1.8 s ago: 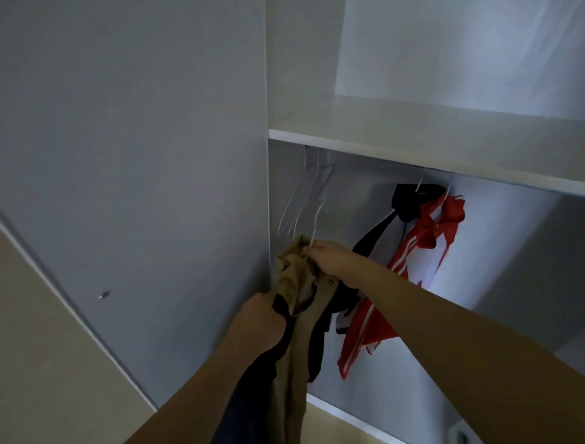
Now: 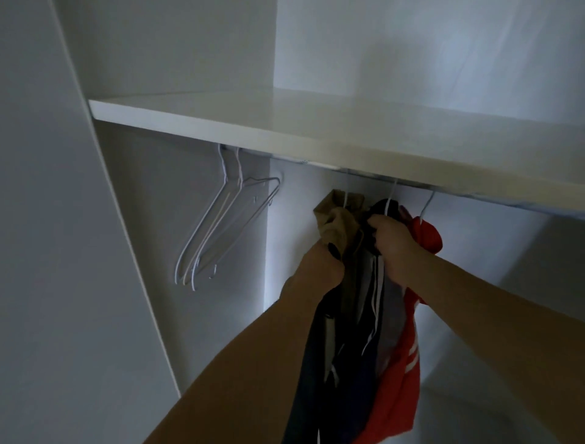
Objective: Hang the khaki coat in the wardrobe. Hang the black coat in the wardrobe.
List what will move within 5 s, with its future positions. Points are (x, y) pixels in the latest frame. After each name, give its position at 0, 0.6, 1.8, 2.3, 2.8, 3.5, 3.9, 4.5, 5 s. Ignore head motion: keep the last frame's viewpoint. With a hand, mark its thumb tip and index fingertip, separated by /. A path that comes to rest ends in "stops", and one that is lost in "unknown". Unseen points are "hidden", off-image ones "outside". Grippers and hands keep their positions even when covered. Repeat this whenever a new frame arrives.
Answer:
right hand: (371, 223)/(358, 223) (401, 253)/(388, 254) unknown

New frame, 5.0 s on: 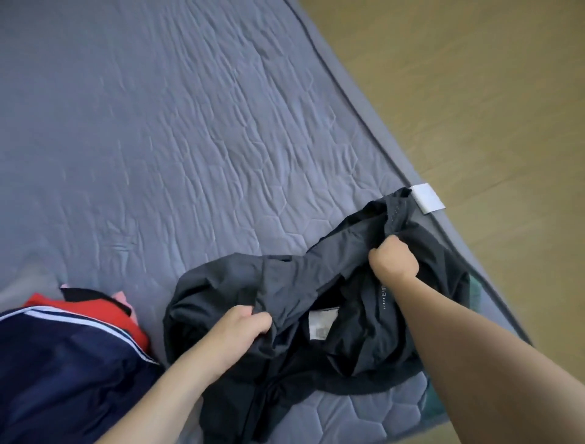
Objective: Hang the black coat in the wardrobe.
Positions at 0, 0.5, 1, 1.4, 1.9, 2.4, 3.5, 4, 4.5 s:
black coat: (311, 316) (108, 354) hidden hidden hidden hidden outside outside outside
right hand: (376, 252)/(387, 250) outside unknown

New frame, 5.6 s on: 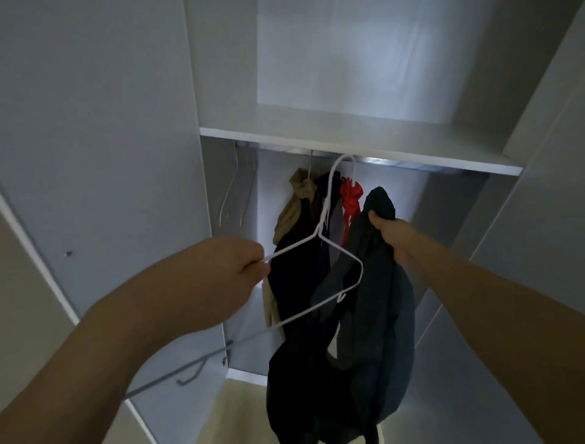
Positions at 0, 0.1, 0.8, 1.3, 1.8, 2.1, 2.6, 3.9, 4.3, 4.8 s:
black coat: (352, 334) (362, 334) (440, 312) (465, 337) (384, 308) (395, 293) (433, 300) (450, 332) (417, 360) (423, 372)
white wire hanger: (279, 284) (307, 273) (397, 209) (436, 188) (444, 192) (415, 195) (442, 123) (559, 179) (475, 249) (423, 250)
left hand: (266, 259)/(248, 282) (289, 258)/(272, 281) (292, 232)/(296, 225) (349, 294)/(352, 309) (318, 153)/(311, 156) (316, 129)/(329, 134) (420, 90)/(449, 79) (335, 254)/(342, 236) (382, 253)/(395, 251) (408, 257)/(420, 254)
right hand: (365, 210)/(370, 226) (367, 205)/(369, 221) (439, 166)/(459, 192) (506, 150)/(517, 187) (529, 173)/(549, 204) (493, 166)/(518, 189) (453, 172)/(477, 178) (532, 229)/outside (533, 288)/(553, 290) (426, 303)/(434, 265)

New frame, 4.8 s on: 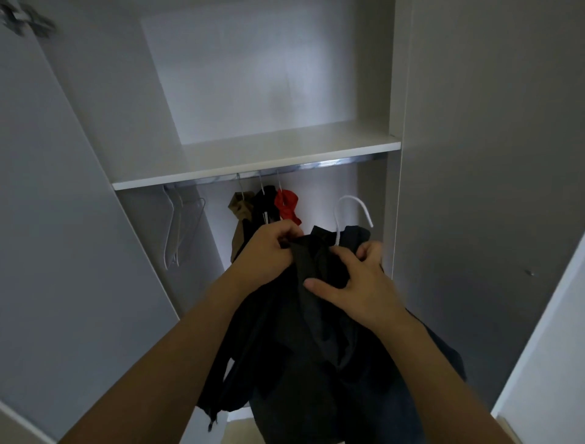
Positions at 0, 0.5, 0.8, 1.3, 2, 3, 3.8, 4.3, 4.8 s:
black coat: (329, 343) (326, 353) (339, 355) (315, 343) (337, 362) (345, 379) (346, 372) (349, 380) (356, 383)
white wire hanger: (338, 236) (331, 239) (351, 248) (388, 260) (360, 266) (356, 281) (356, 288) (374, 293) (378, 279)
left hand: (301, 247)/(306, 242) (305, 264)/(300, 248) (280, 335)/(277, 326) (271, 254)/(286, 247) (276, 271)/(287, 268) (310, 288)/(318, 285) (313, 269)/(312, 275) (324, 274)/(334, 270) (342, 284)/(336, 283)
right hand: (308, 282)/(324, 248) (323, 272)/(329, 282) (342, 274)/(345, 286) (338, 311)/(357, 262) (344, 294)/(341, 303) (350, 325)/(345, 326) (351, 314)/(345, 317) (365, 316)/(354, 311) (358, 313)/(360, 320)

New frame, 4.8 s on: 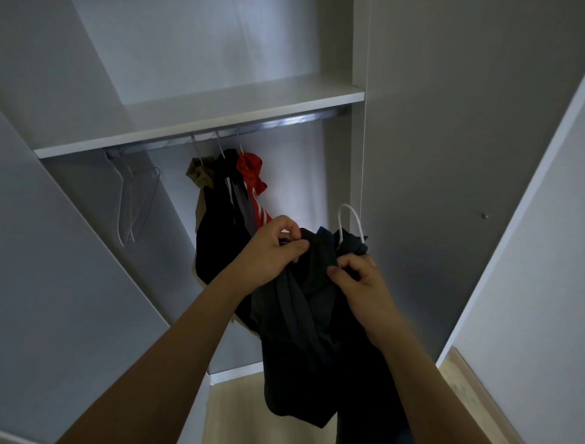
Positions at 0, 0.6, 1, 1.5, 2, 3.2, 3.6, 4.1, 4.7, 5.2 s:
black coat: (324, 334) (334, 334) (338, 338) (336, 334) (344, 346) (352, 370) (356, 364) (349, 356) (349, 343) (352, 334)
white wire hanger: (343, 233) (358, 224) (370, 226) (362, 237) (354, 235) (349, 247) (358, 236) (370, 222) (349, 231) (384, 228)
left hand: (307, 242)/(302, 241) (322, 279)/(321, 283) (331, 286)/(332, 289) (325, 277)/(306, 286) (317, 259)/(319, 253) (326, 286)/(325, 282) (335, 300)/(322, 302) (322, 315)/(313, 315) (334, 217)/(328, 232) (358, 235)/(368, 234)
right hand: (325, 269)/(326, 275) (346, 269)/(347, 258) (356, 269)/(359, 232) (357, 261)/(344, 263) (344, 276)/(347, 287) (338, 281)/(335, 298) (342, 271)/(337, 280) (346, 249)/(340, 251) (346, 269)/(355, 276) (378, 256)/(398, 232)

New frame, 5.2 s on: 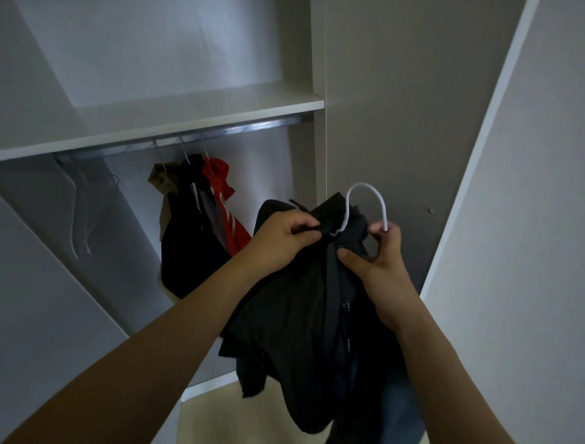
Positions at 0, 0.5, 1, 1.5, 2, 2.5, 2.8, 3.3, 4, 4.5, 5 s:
black coat: (320, 325) (320, 327) (340, 332) (334, 323) (318, 318) (307, 318) (302, 330) (296, 337) (290, 311) (316, 288) (294, 288)
white wire hanger: (345, 224) (332, 223) (338, 215) (339, 190) (327, 193) (326, 223) (318, 224) (319, 225) (310, 189) (324, 148) (301, 155)
left hand: (322, 233)/(330, 231) (314, 246)/(322, 242) (330, 304)/(322, 288) (311, 307)/(308, 315) (289, 258)/(293, 270) (266, 246)/(270, 246) (273, 238)/(276, 242) (253, 243)/(256, 251) (201, 254)/(178, 280) (286, 224)/(268, 249) (278, 209)/(266, 233)
right hand: (340, 251)/(357, 228) (328, 258)/(336, 214) (331, 240)/(340, 226) (327, 215)/(341, 202) (318, 206)/(334, 197) (333, 254)/(316, 263) (284, 257)/(304, 263) (307, 257)/(303, 261) (304, 205)/(303, 223) (313, 166)/(313, 186) (284, 178)/(287, 197)

